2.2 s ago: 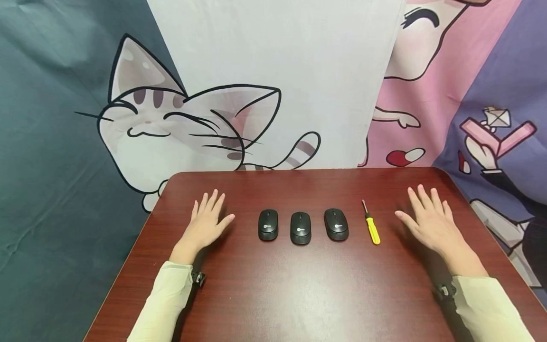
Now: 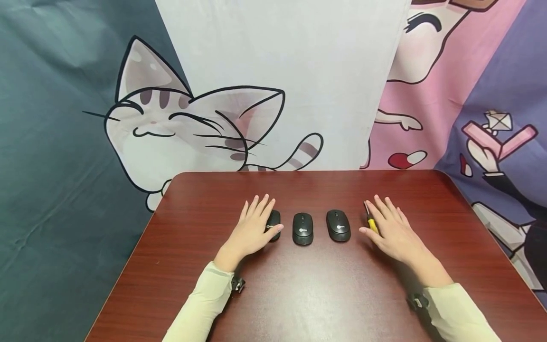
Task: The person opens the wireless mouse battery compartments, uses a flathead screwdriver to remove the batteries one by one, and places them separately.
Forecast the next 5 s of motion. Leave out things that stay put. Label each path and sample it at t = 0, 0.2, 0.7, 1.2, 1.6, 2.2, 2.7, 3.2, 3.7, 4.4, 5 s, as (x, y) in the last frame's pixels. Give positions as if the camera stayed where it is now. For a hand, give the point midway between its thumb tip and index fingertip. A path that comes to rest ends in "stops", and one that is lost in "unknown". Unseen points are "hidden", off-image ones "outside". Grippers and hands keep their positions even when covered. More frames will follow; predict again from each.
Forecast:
left hand: (277, 213) (281, 214) (293, 215) (308, 219) (317, 222) (328, 225) (332, 228) (334, 228) (334, 226) (337, 220) (332, 217)

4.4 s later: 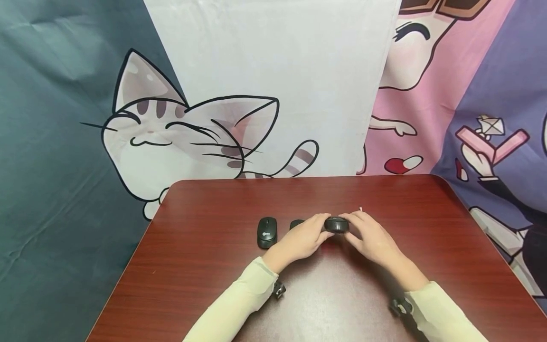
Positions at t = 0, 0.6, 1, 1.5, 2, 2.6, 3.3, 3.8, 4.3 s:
black wireless mouse: (337, 225) (330, 228) (326, 232) (323, 242) (322, 244) stops
black curved battery cover: hidden (332, 216) (329, 215) (327, 225) stops
left hand: (333, 226) (326, 223) (321, 223) (319, 230) (318, 232) (317, 231) (317, 234) (322, 240) (320, 241)
right hand: (342, 226) (337, 227) (333, 228) (328, 233) (328, 236) (327, 237) (328, 238) (330, 237) (332, 232)

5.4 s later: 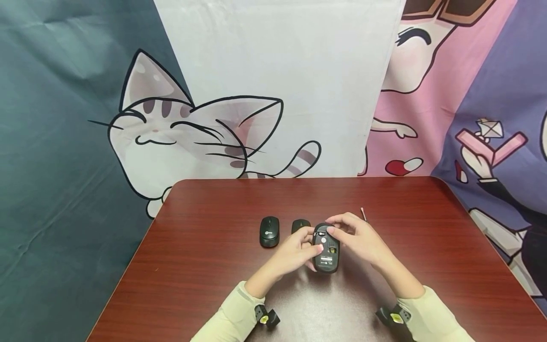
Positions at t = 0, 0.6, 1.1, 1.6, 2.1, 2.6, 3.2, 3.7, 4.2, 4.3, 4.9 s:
black wireless mouse: (326, 248) (326, 249) (327, 252) (325, 254) (323, 254) (321, 254) (321, 256) stops
black curved battery cover: (330, 228) (330, 229) (331, 224) (333, 220) (336, 216) (338, 217) (337, 218) (335, 221) stops
left hand: (324, 242) (323, 243) (323, 244) (323, 245) (320, 245) (318, 246) stops
right hand: (328, 227) (328, 227) (329, 224) (332, 221) (335, 217) (335, 217) (334, 217) stops

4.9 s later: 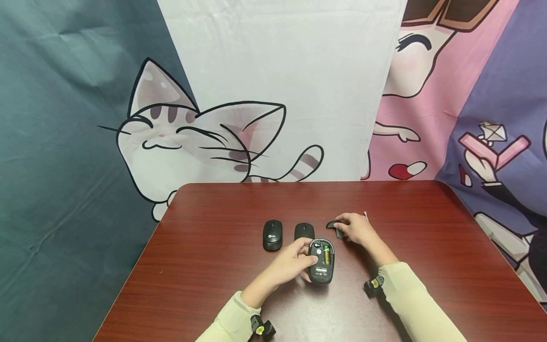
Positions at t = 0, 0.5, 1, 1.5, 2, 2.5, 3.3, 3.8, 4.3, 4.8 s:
black wireless mouse: (321, 261) (321, 262) (319, 260) (314, 259) (310, 255) (310, 254) (313, 253) stops
yellow-handled flathead screwdriver: (372, 247) (372, 247) (372, 247) (372, 247) (372, 247) (372, 247) (374, 238) (372, 235) (371, 225) (368, 217)
left hand: (318, 253) (318, 252) (315, 250) (311, 251) (309, 245) (308, 246) (311, 250) (311, 250) (308, 246) (307, 244)
right hand: (335, 224) (336, 223) (340, 223) (356, 224) (369, 230) (377, 236) (375, 242) (380, 241) (390, 227) (393, 215)

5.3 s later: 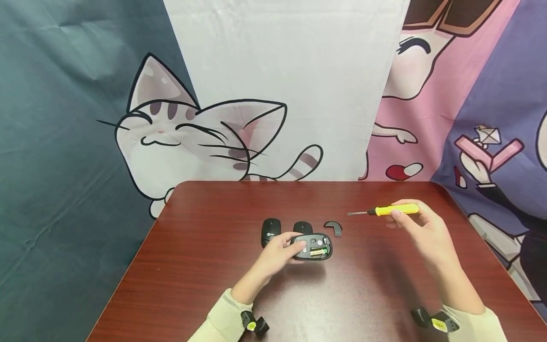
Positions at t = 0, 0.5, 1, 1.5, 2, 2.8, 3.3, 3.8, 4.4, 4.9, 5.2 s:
black wireless mouse: (311, 247) (313, 246) (317, 248) (315, 246) (314, 244) (311, 240) (315, 235) stops
yellow-handled flathead screwdriver: (385, 211) (385, 222) (373, 231) (365, 237) (360, 239) (353, 235) (364, 229) (352, 233) (354, 234) (346, 230) (337, 232)
yellow and green battery: (319, 252) (321, 252) (324, 252) (322, 250) (322, 248) (320, 245) (322, 241) (325, 241) (323, 239) stops
left hand: (306, 242) (308, 242) (311, 243) (309, 242) (309, 240) (306, 235) (307, 232) (310, 233) stops
right hand: (393, 211) (392, 216) (376, 226) (367, 234) (361, 242) (363, 237) (382, 231) (357, 241) (358, 236) (357, 241) (349, 240)

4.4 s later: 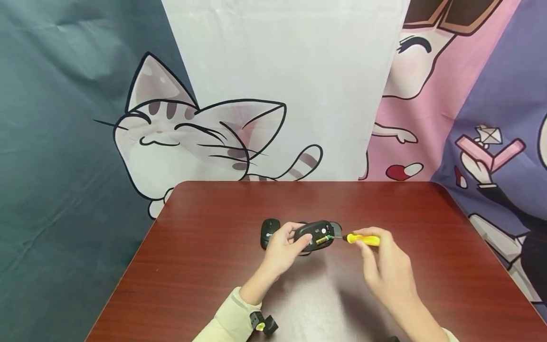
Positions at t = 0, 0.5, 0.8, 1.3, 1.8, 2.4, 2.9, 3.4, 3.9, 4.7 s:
black wireless mouse: (314, 236) (314, 233) (315, 234) (313, 237) (314, 238) (312, 240) (309, 242) (304, 244) stops
yellow-handled flathead screwdriver: (354, 238) (352, 241) (344, 241) (359, 236) (355, 238) (365, 232) (374, 229) (378, 230) (380, 228) (383, 232)
yellow and green battery: (323, 239) (323, 237) (324, 237) (321, 242) (322, 243) (319, 244) (317, 246) (312, 247) stops
left hand: (310, 233) (310, 231) (312, 232) (309, 233) (310, 233) (306, 235) (303, 237) (299, 239) stops
right hand: (358, 237) (357, 242) (349, 241) (368, 234) (368, 234) (379, 230) (388, 227) (392, 227) (386, 233) (390, 237)

